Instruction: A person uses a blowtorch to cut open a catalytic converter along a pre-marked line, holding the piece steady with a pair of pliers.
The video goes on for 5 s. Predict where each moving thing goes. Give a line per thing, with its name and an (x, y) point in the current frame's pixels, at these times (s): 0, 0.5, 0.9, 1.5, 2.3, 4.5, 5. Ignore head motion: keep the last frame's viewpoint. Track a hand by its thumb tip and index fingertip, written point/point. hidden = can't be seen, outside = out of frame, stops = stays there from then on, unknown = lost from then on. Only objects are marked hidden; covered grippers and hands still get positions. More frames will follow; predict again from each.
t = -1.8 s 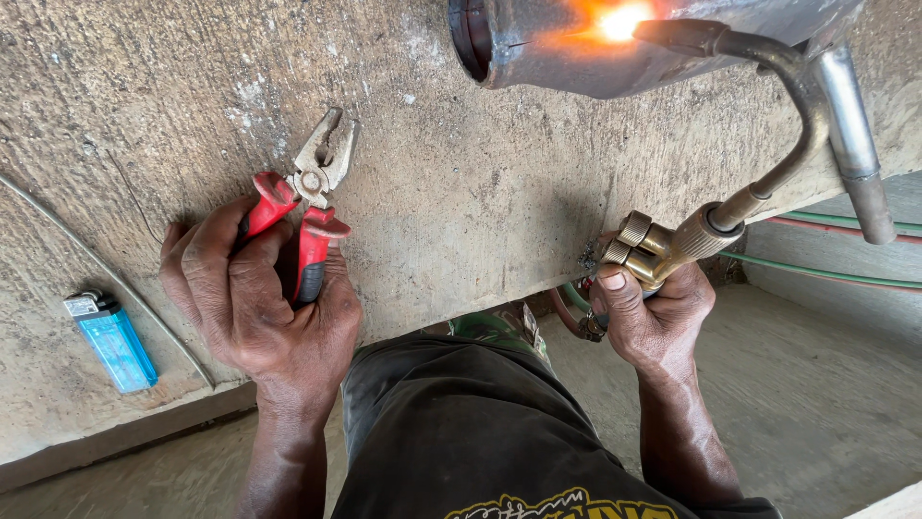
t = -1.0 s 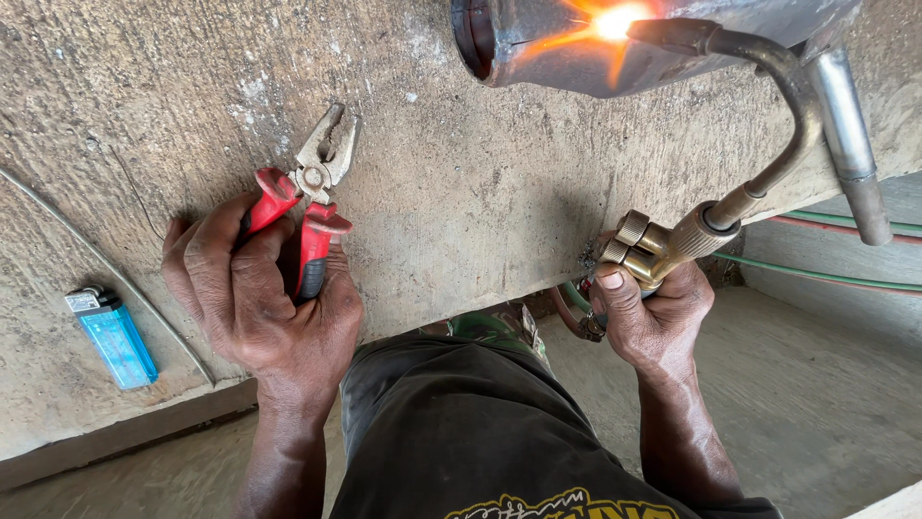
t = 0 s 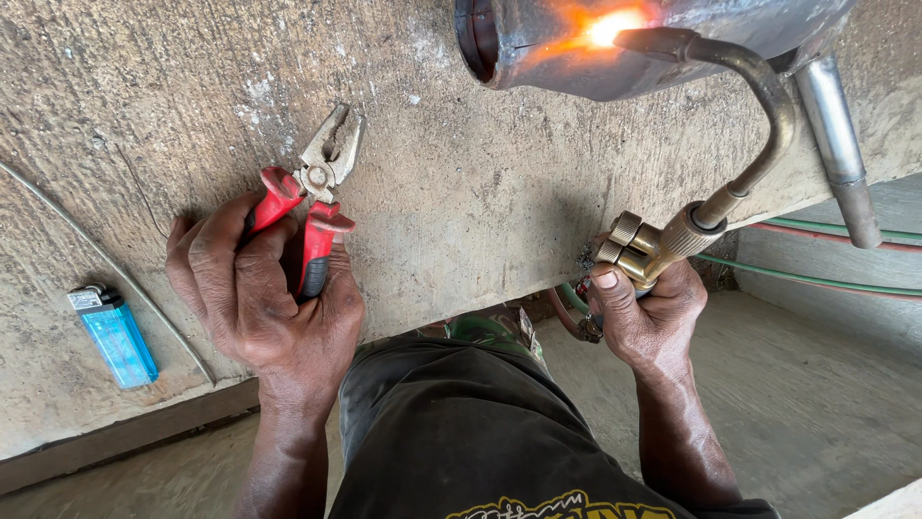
red-handled pliers: (314, 186) (314, 186) (314, 185) (312, 185) (313, 185) (669, 356) (703, 362)
left hand: (317, 213)/(301, 225) (316, 210)/(299, 223) (312, 214)/(297, 224) (309, 215)/(295, 224) (316, 211)/(297, 225) (639, 371)/(635, 348) (670, 382)/(665, 358)
right hand: (602, 267)/(609, 237) (601, 266)/(596, 260) (601, 268)/(601, 253) (601, 267)/(600, 252) (600, 268)/(604, 235) unknown

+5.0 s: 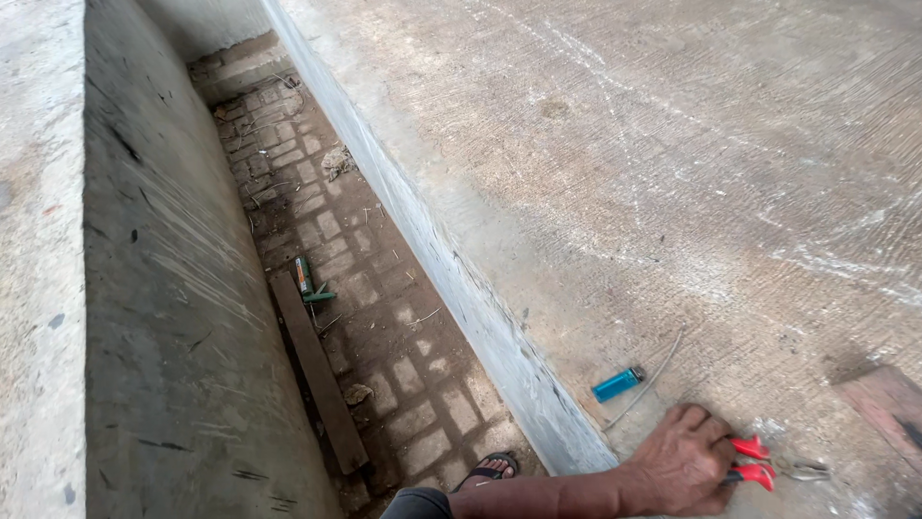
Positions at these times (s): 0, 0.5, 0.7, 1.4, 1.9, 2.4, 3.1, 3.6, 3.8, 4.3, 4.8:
red-handled pliers: (765, 464) (638, 315) (520, 265) (389, 271) stops
brass blowtorch: hidden (883, 467) (802, 353) (802, 332) (795, 329) stops
left hand: (728, 484)/(720, 455) (619, 343)/(644, 320) (502, 285)/(517, 268) (399, 293)/(375, 307) (397, 290)/(370, 309) (397, 290)/(376, 306) (396, 292)/(372, 309) (395, 290)/(378, 306) (397, 291)/(373, 309) (396, 292)/(372, 311) (388, 296)/(373, 309)

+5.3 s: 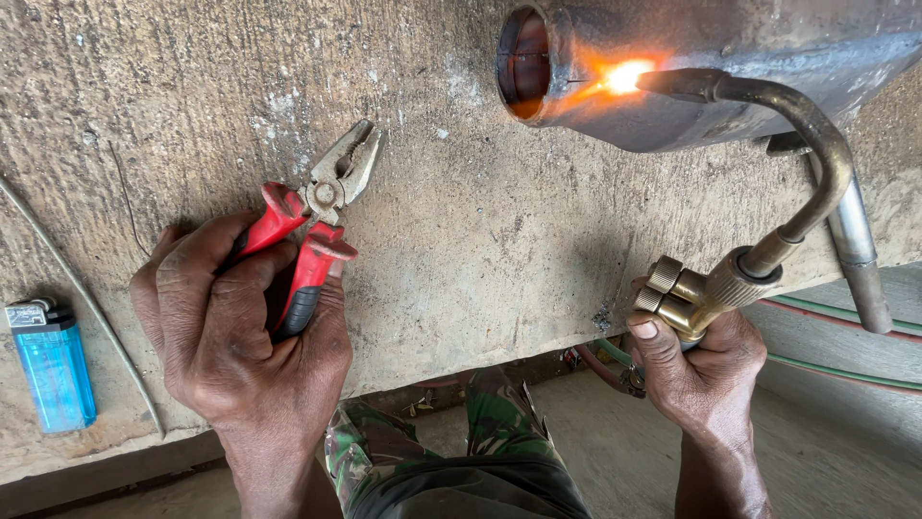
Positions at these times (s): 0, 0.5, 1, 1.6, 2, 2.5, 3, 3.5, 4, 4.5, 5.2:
red-handled pliers: (320, 206) (320, 206) (318, 207) (279, 203) (246, 200) (259, 197) stops
brass blowtorch: (742, 278) (741, 279) (737, 280) (737, 279) (741, 279) (732, 282) (729, 279) (726, 280) stops
left hand: (327, 230)/(298, 249) (327, 235)/(297, 247) (326, 230)/(296, 246) (292, 228)/(272, 239) (274, 231)/(241, 239) (273, 221)/(250, 233) (279, 224)/(250, 236) (279, 226)/(250, 245) (278, 229)/(251, 237) (272, 230)/(250, 230) (279, 226)/(244, 231)
right hand: (640, 316)/(646, 285) (641, 318)/(642, 293) (639, 318)/(644, 286) (638, 318)/(642, 290) (637, 315)/(650, 281) (636, 319)/(641, 292) (635, 319)/(635, 304) (633, 319)/(647, 281) (633, 318)/(642, 282) stops

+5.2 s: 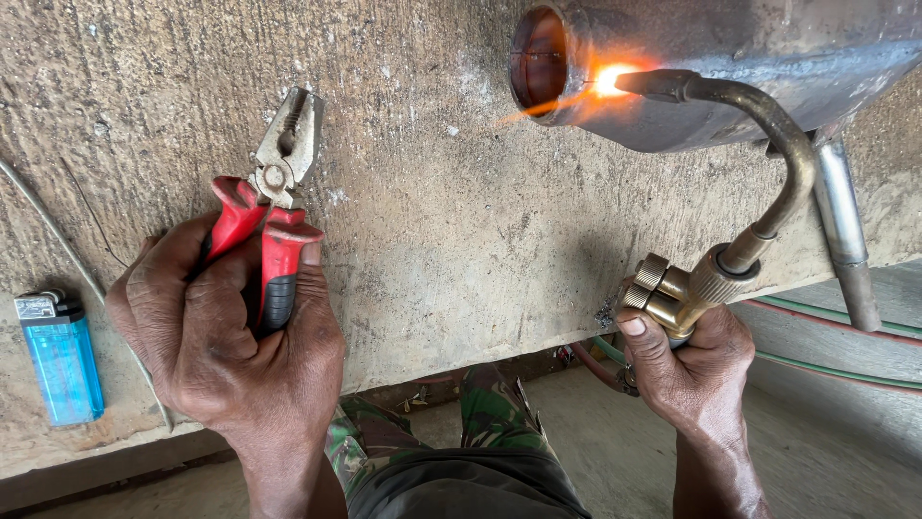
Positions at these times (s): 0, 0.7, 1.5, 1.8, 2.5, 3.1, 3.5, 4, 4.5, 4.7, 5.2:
brass blowtorch: (723, 275) (724, 278) (717, 275) (716, 271) (721, 269) (719, 265) (715, 267) stops
right hand: (630, 315)/(640, 283) (624, 319)/(628, 289) (625, 319)/(630, 282) (624, 320)/(623, 300) (623, 322)/(619, 291) (619, 320)/(609, 294) stops

